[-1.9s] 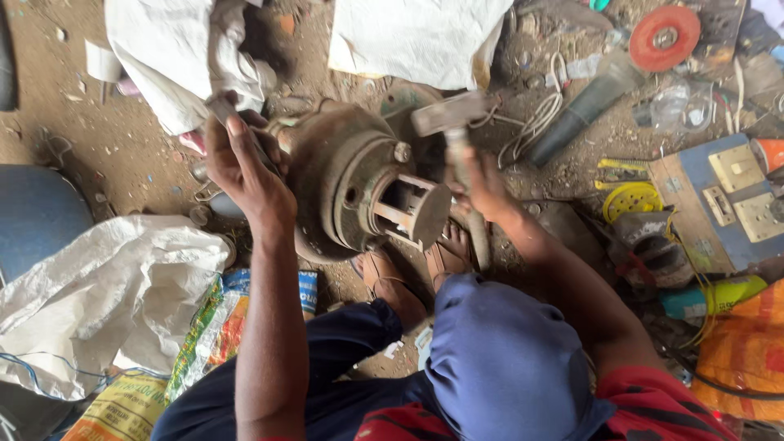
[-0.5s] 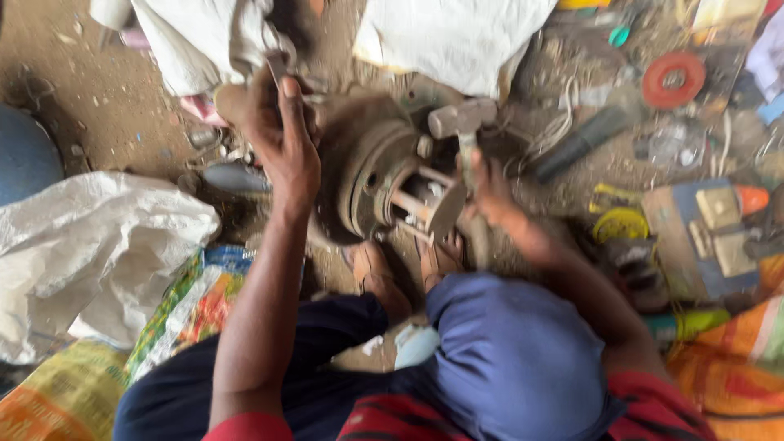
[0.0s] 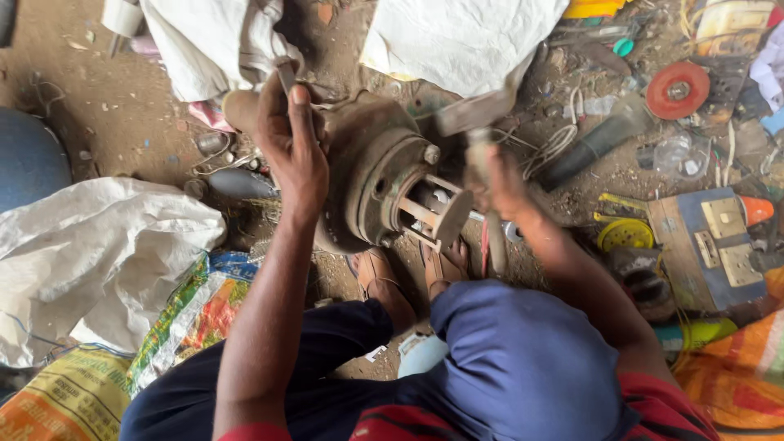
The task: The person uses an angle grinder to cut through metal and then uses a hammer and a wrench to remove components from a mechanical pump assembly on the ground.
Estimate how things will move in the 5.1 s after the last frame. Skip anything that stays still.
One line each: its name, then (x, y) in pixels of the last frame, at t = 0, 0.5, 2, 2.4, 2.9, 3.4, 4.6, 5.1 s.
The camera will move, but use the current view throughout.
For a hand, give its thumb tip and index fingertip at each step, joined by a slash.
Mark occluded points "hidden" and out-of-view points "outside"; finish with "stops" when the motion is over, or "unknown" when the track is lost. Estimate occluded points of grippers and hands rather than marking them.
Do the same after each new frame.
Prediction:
short sledge hammer: (480, 142) (520, 118) (491, 143) (478, 143) (514, 115) (524, 98) (595, 102) (571, 14)
flat metal chisel: (288, 83) (286, 89) (280, 94) (280, 96) (280, 87) (277, 84) (440, 107) (441, 109)
left hand: (294, 93)/(290, 62) (292, 97)/(285, 69) (285, 96)/(286, 74) (283, 99)/(280, 77) (286, 96)/(284, 74) (284, 90)/(284, 70) (448, 92)/(444, 83) (451, 98)/(424, 100)
right hand: (500, 146)/(474, 157) (529, 127)/(498, 140) (504, 143)/(490, 159) (487, 148)/(486, 153) (504, 136)/(504, 144) (523, 127)/(516, 140) (602, 120)/(595, 142) (546, 33)/(557, 61)

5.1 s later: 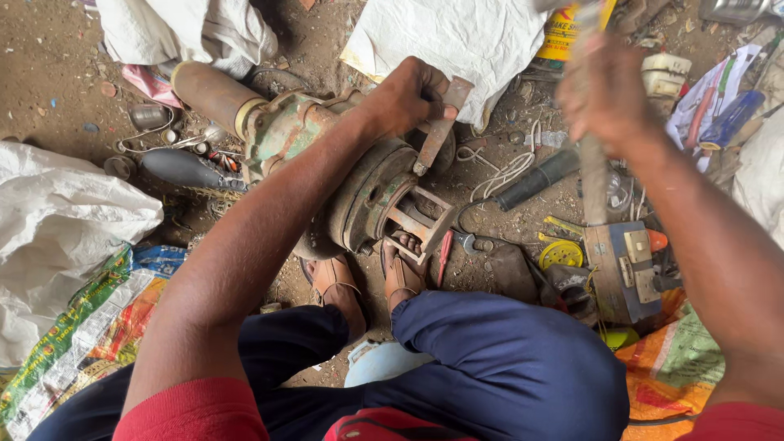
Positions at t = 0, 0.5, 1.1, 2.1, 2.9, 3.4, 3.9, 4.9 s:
short sledge hammer: (588, 61) (565, 68) (527, 76) (557, 74) (595, 156) (614, 59) (612, 92) (500, 139)
flat metal chisel: (442, 123) (439, 124) (433, 125) (444, 128) (429, 137) (431, 138) (431, 133) (431, 152)
left hand: (453, 114)/(427, 112) (452, 114)/(424, 113) (447, 115)/(433, 117) (450, 125)/(425, 122) (424, 136)/(426, 125) (431, 142)/(432, 126) (428, 135)/(438, 119) (411, 146)/(421, 143)
right hand: (569, 73)/(564, 98) (542, 87)/(544, 105) (535, 89)/(548, 105) (564, 101)/(569, 113) (591, 178)/(594, 167) (587, 94)/(593, 100) (594, 126)/(607, 128) (510, 162)/(527, 144)

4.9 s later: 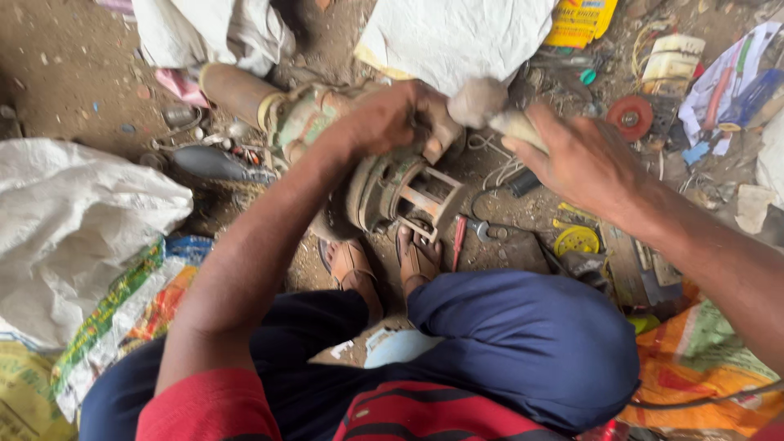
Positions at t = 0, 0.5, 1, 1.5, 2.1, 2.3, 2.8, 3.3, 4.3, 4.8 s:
short sledge hammer: (508, 120) (591, 148) (576, 166) (532, 160) (568, 180) (558, 187) (501, 183) (509, 244) (558, 200) (474, 164)
flat metal chisel: (441, 137) (436, 128) (431, 141) (433, 142) (428, 99) (424, 93) (368, 83) (450, 152) (431, 148) (421, 146)
left hand: (422, 132)/(432, 129) (426, 125)/(432, 122) (420, 142)/(438, 127) (424, 140)/(437, 132) (424, 109)/(431, 100) (420, 95)/(424, 77) (366, 85)/(365, 61) (440, 161)/(436, 148) (409, 145)/(423, 133) (423, 145)/(432, 135)
right hand: (518, 141)/(534, 125) (577, 174)/(595, 158) (564, 193)/(581, 178) (537, 184)/(556, 158) (554, 202)/(572, 184) (548, 210)/(558, 194) (502, 206)/(510, 199) (518, 251)/(522, 249) (552, 224)/(572, 205) (496, 188)/(484, 143)

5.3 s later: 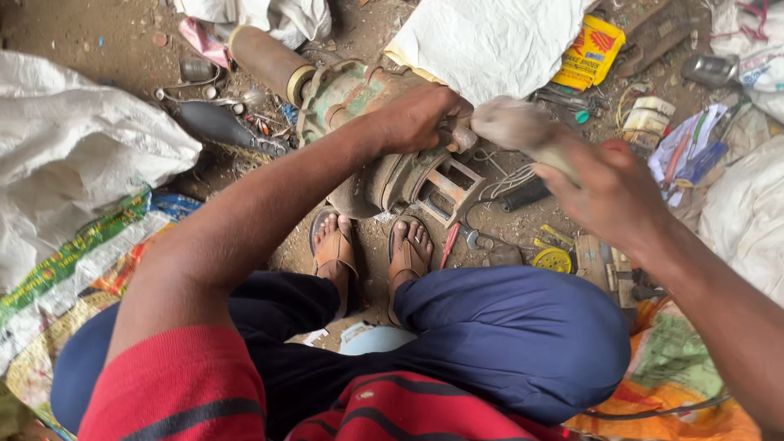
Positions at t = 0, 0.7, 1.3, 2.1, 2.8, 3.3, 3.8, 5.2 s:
short sledge hammer: (537, 140) (572, 173) (542, 193) (458, 244) (464, 264) stops
flat metal chisel: (461, 137) (466, 129) (443, 51) (449, 70) (298, 78) (297, 75) (291, 81) (282, 77)
open-ended steel wrench: (483, 243) (483, 243) (483, 243) (483, 243) (480, 209) (477, 184) (462, 172) (467, 160)
hex bolt: (459, 143) (459, 143) (459, 143) (459, 143) (459, 143) (459, 143) (463, 148) (452, 158)
left hand: (446, 129)/(460, 122) (449, 133)/(456, 123) (444, 64)/(443, 43) (451, 83)/(445, 64) (299, 80)/(294, 64) (303, 79)/(295, 70) (295, 84)/(288, 76) (288, 80)/(279, 73)
right hand: (544, 176)/(542, 140) (587, 187)/(601, 166) (535, 215)/(543, 201) (472, 268)/(477, 255) (451, 227)/(448, 216) (478, 186)/(472, 194) (463, 177)/(450, 190) (465, 167)/(463, 167)

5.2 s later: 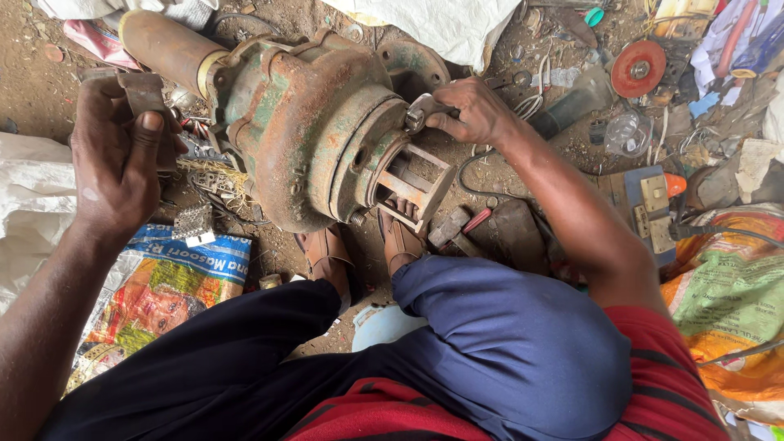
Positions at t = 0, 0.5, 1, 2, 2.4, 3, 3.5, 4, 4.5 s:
flat metal chisel: (147, 105) (253, 110) (256, 107) (250, 116) (244, 115) (249, 107) (246, 110) (244, 109) (236, 106)
open-ended steel wrench: (439, 110) (442, 104) (489, 68) (435, 101) (420, 104) (470, 119) (428, 128) (419, 124) (425, 96)
hex bolt: (414, 119) (418, 121) (420, 117) (409, 122) (406, 119) (406, 119) (402, 118) (401, 117) (395, 116)
left hand: (152, 111)/(143, 99) (301, 182)/(236, 94) (301, 173)/(235, 95) (300, 182)/(233, 97) (297, 175)/(230, 89) (302, 177)/(235, 88) (302, 179)/(234, 86) (301, 175)/(234, 92) (289, 168)/(222, 74)
right hand: (434, 125)/(438, 116) (442, 109)/(469, 91) (491, 73)/(508, 81) (442, 120)/(479, 92) (432, 74)/(463, 59) (463, 134)/(470, 136) (419, 138)/(417, 132) (411, 134)/(406, 132) (436, 103)/(475, 82)

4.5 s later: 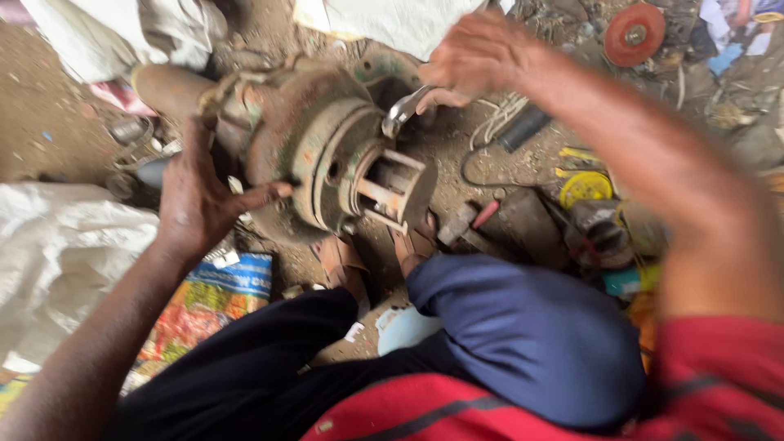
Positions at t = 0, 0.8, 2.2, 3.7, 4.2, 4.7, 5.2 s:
open-ended steel wrench: (414, 103) (419, 138) (453, 59) (446, 137) (423, 135) (413, 135) (426, 122)
left hand: (285, 190)/(216, 113) (292, 189)/(220, 109) (291, 194)/(222, 124) (284, 189)/(218, 120) (287, 198)/(222, 131) stops
right hand: (426, 108)/(461, 83) (415, 151)/(412, 158) (420, 88)/(433, 72) (450, 155)/(444, 153) (418, 142)/(424, 152) (412, 137)/(419, 153) (425, 128)/(440, 135)

